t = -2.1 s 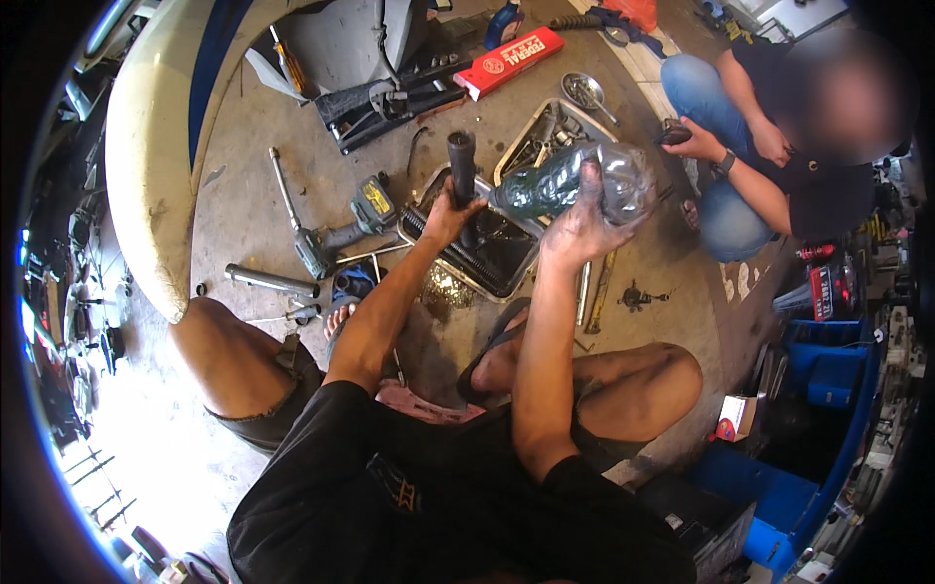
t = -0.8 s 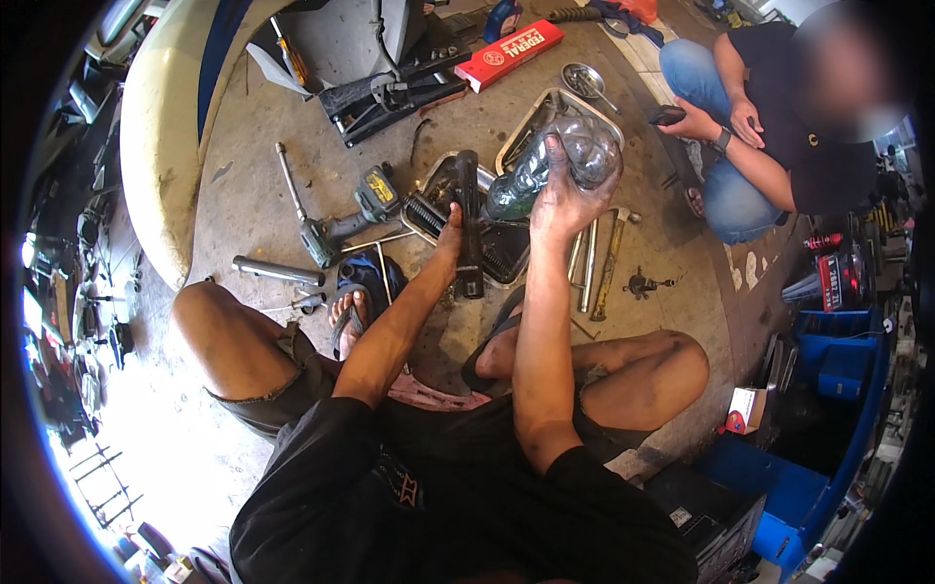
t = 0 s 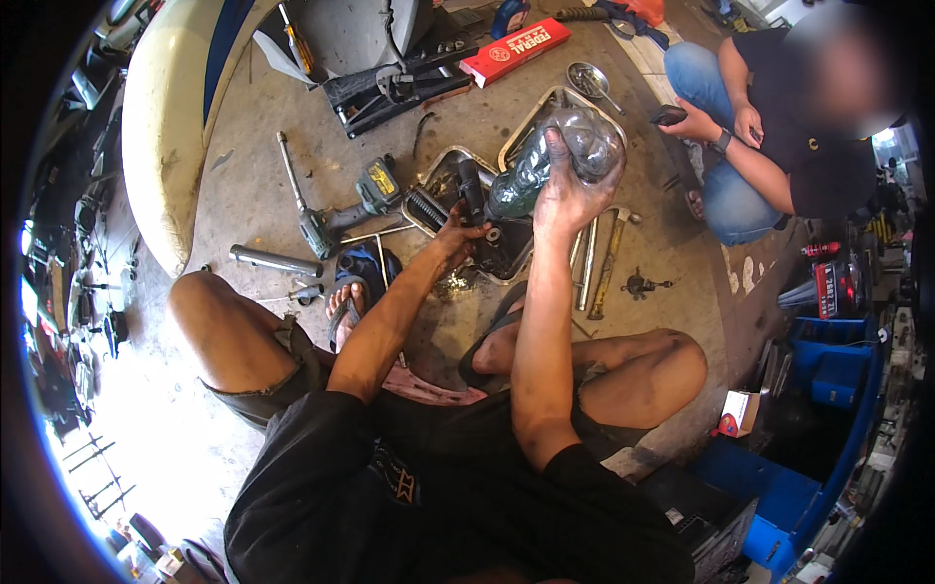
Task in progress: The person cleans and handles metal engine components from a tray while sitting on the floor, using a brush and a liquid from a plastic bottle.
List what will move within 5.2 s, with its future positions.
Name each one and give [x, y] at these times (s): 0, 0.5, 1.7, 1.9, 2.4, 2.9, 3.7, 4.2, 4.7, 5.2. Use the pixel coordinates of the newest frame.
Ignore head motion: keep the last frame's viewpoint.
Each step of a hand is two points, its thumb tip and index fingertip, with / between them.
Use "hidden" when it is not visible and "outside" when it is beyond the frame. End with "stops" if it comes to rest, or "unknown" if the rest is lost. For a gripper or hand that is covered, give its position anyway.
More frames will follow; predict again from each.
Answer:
clear plastic bottle: [555, 165] [549, 161] [551, 161] [548, 162] [536, 166] [546, 158] [576, 164] [562, 160] stops
black metal fork tube: [476, 213] [470, 214] [469, 216] [469, 220] [463, 223] [460, 223] [488, 219] [479, 234] [495, 239] [478, 242]
left hand: [490, 227]/[468, 200] [489, 211]/[478, 192] [465, 227]/[482, 233] [465, 229]/[480, 235] [448, 219]/[459, 240] [447, 226]/[449, 227] [498, 217]/[483, 200] [474, 201]/[486, 214] [490, 202]/[489, 206] [453, 188]/[488, 210]
right hand: [548, 132]/[600, 128] [545, 128]/[596, 118] [544, 128]/[604, 124] [540, 134]/[596, 131] [536, 140]/[583, 139] [550, 137]/[605, 139] [589, 144]/[644, 150] [569, 138]/[629, 141] [573, 137]/[635, 139] [578, 135]/[633, 138]

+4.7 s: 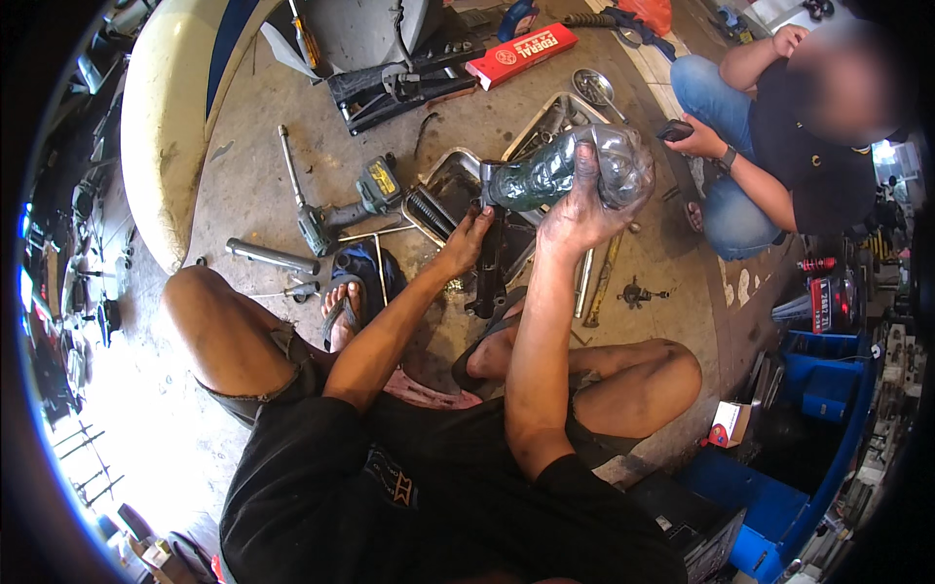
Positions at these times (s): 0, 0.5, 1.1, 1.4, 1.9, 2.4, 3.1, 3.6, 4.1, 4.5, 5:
clear plastic bottle: [570, 171] [565, 170] [583, 173] [602, 179] [608, 178] [605, 190] [583, 171] [599, 176] [557, 165] [564, 173] [556, 168]
black metal fork tube: [489, 244] [472, 246] [479, 237] [487, 200] [497, 322] [446, 297] [455, 272] [480, 219] [471, 222] [473, 224] [468, 213]
left hand: [486, 206]/[484, 209] [448, 191]/[483, 214] [459, 182]/[485, 197] [479, 174]/[489, 173] [496, 326]/[507, 299] [456, 332]/[469, 314] [423, 295]/[426, 264] [474, 195]/[482, 190] [454, 207]/[451, 200] [467, 202]/[472, 194] [472, 184]/[479, 190]
right hand: [575, 145]/[637, 149] [580, 144]/[636, 148] [601, 149]/[655, 156] [638, 162]/[684, 168] [611, 150]/[660, 163] [627, 163]/[666, 176] [585, 143]/[633, 160] [611, 147]/[667, 156] [559, 140]/[631, 141] [584, 139]/[644, 143] [582, 136]/[641, 138]

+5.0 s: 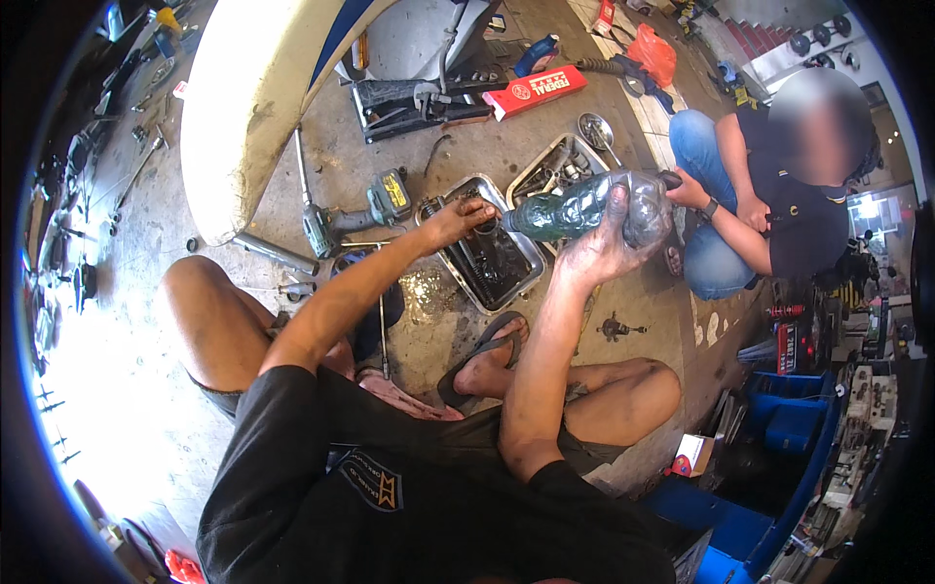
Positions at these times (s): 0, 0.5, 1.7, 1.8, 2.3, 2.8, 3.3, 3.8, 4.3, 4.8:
clear plastic bottle: [587, 209] [583, 210] [595, 213] [591, 210] [603, 214] [614, 218] [601, 217] [598, 199] [593, 207] [592, 222]
black metal fork tube: [484, 237] [490, 237] [480, 234] [481, 230] [504, 245] [508, 247] [493, 251] [477, 241] [469, 230] [469, 249]
left hand: [492, 210]/[496, 217] [512, 230]/[505, 220] [478, 216]/[480, 214] [484, 214]/[487, 211] [508, 243]/[508, 226] [498, 255]/[492, 238] [492, 247]/[482, 227] [482, 247]/[476, 219] [481, 232]/[465, 222] [441, 212]/[446, 217]
right hand: [615, 186]/[658, 194] [616, 186]/[654, 192] [620, 186]/[659, 194] [618, 186]/[658, 194] [627, 193]/[668, 202] [636, 193]/[675, 204] [625, 189]/[662, 198] [610, 170]/[649, 181] [611, 178]/[644, 188] [612, 198]/[648, 208]

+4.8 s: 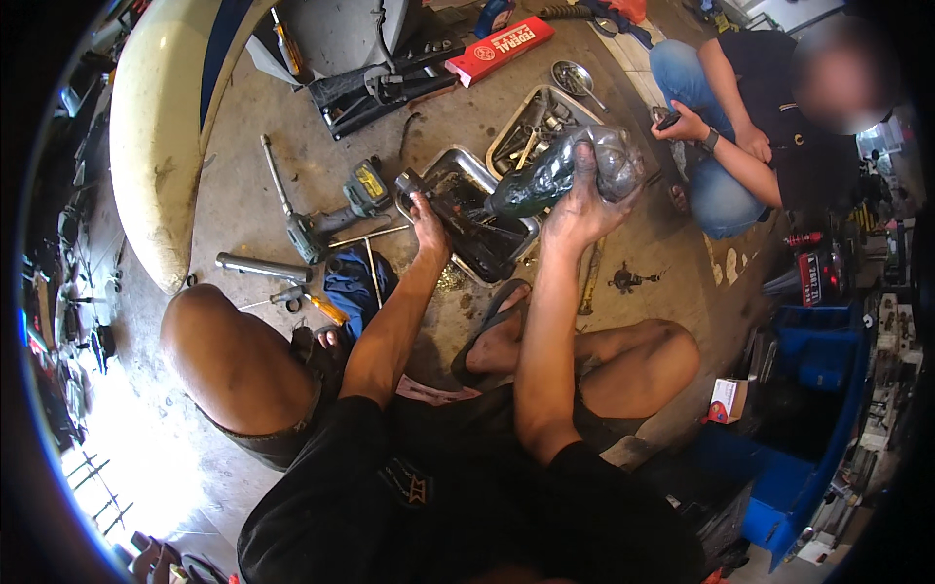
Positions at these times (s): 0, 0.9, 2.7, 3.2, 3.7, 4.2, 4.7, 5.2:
clear plastic bottle: [564, 174] [549, 163] [541, 160] [528, 154] [537, 162] [534, 166] [555, 172] [559, 167]
black metal fork tube: [450, 225] [472, 238] [479, 219] stops
blue cloth rag: [356, 283] [356, 283] [360, 282] [311, 348] [252, 388] [234, 380] [288, 362] [308, 333]
left hand: [417, 192]/[426, 195] [440, 189]/[472, 201] [380, 291]/[331, 289] [316, 314]/[313, 307] [271, 366]/[256, 300] [221, 375]/[221, 368] [306, 381]/[304, 375] [441, 239]/[447, 226]
right hand: [579, 143]/[626, 147] [565, 138]/[613, 140] [565, 113]/[605, 122] [559, 113]/[593, 122] [571, 117]/[596, 123] [587, 124]/[624, 141] [592, 133]/[631, 148] [580, 134]/[618, 143]

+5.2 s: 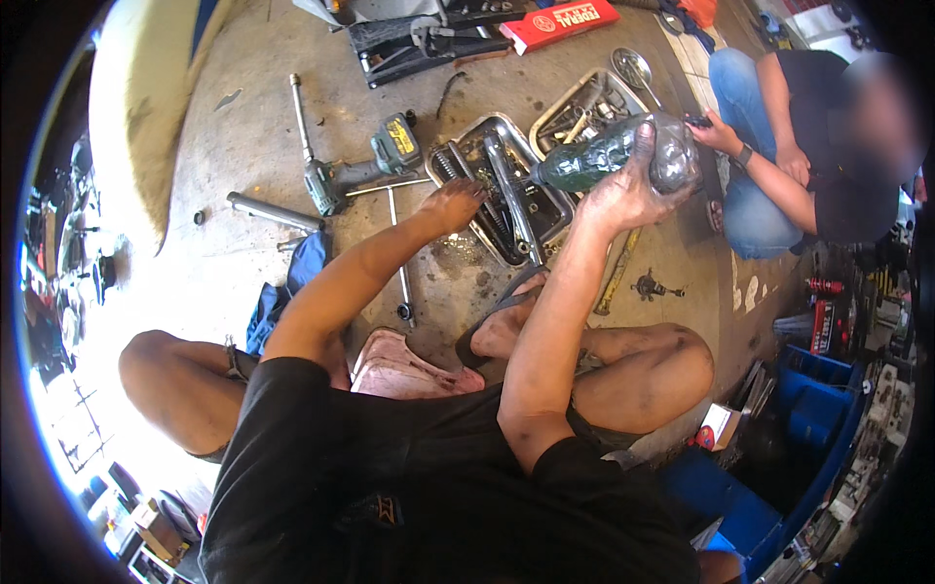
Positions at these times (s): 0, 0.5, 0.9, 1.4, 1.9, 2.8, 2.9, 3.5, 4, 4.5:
clear plastic bottle: [615, 158] [635, 168] [649, 174] stops
black metal fork tube: [513, 197] [513, 197] [513, 197] [513, 197] [513, 197] [471, 187] stops
left hand: [470, 210]/[478, 198] [499, 215]/[494, 199] [497, 218]/[488, 213] [510, 225]/[497, 220] [508, 225]/[525, 212] [437, 237]/[473, 237] [447, 239]/[482, 234] [513, 243]/[524, 238] [504, 242]/[509, 237] [511, 239]/[503, 226]
right hand: [646, 127]/[682, 146] [657, 142]/[690, 161] [673, 152]/[704, 173] [679, 156]/[708, 177] [683, 160]/[713, 183] [674, 155]/[704, 178] stops

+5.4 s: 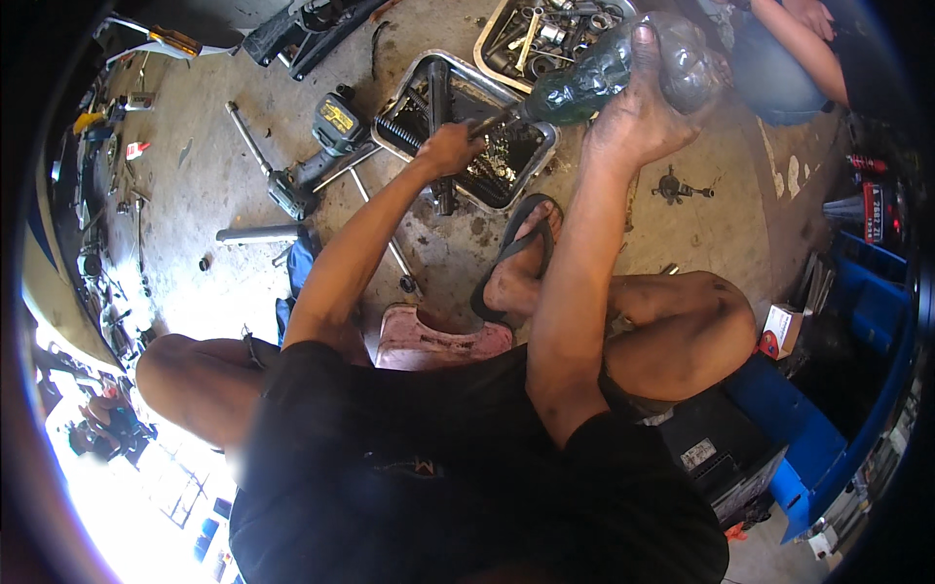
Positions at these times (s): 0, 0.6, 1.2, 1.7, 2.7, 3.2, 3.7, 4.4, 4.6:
clear plastic bottle: [625, 74] [572, 60] [566, 65] [501, 81] [476, 102] [495, 97] [482, 96] [525, 85] [520, 84]
black metal fork tube: [440, 133] [444, 137] [473, 135] [464, 136] [468, 137] [462, 141] [459, 137] [465, 141] [471, 137]
left hand: [485, 143]/[466, 128] [468, 154]/[459, 160] [481, 140]/[484, 136] [459, 134]/[472, 132] [465, 136]/[476, 131] [472, 144]/[481, 130] [463, 139]/[476, 129] [473, 145]/[477, 137] [469, 148]/[472, 142]
right hand: [641, 32]/[698, 51] [612, 16]/[681, 31] [579, 16]/[649, 19] [503, 20]/[592, 5] [467, 37]/[562, 6] [490, 35]/[587, 10] [480, 36]/[575, 7] [532, 30]/[615, 15] [528, 29]/[603, 18]

